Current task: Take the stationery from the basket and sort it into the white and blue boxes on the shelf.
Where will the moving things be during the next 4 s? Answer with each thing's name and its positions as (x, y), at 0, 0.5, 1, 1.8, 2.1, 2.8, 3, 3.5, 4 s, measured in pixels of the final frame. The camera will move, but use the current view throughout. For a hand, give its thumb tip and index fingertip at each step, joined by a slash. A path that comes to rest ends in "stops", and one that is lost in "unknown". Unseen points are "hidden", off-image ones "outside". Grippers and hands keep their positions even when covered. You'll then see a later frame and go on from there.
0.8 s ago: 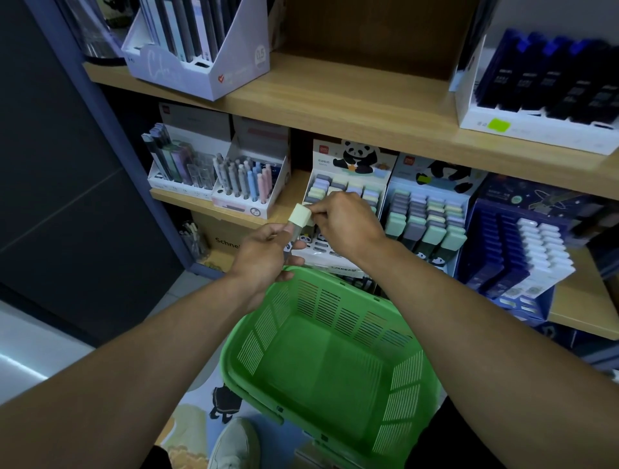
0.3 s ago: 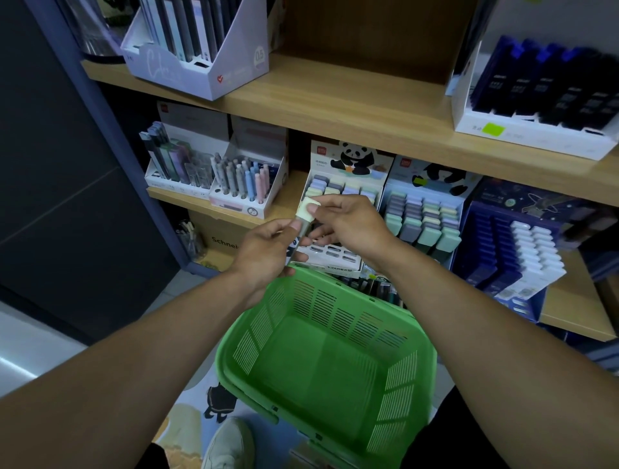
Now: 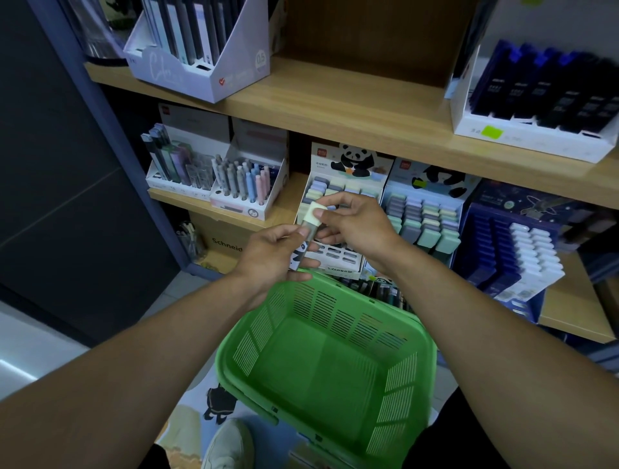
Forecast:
panda-print lead case with pale yellow cap: (309, 227) (328, 213) (323, 223) (322, 229) (326, 220) stops
left hand: (305, 228)/(312, 231) (300, 224)/(294, 210) (313, 253)/(303, 202) (315, 257)/(304, 201) (312, 265)/(319, 221) (341, 289)/(337, 233) (344, 283)/(338, 232) (360, 285)/(353, 242) (369, 286)/(353, 241)
right hand: (317, 212)/(316, 206) (331, 207)/(331, 190) (327, 217)/(320, 205) (327, 216)/(321, 213) (343, 232)/(335, 216) (419, 290)/(392, 256) (414, 286)/(388, 255) (430, 284)/(429, 266) (456, 314)/(449, 291)

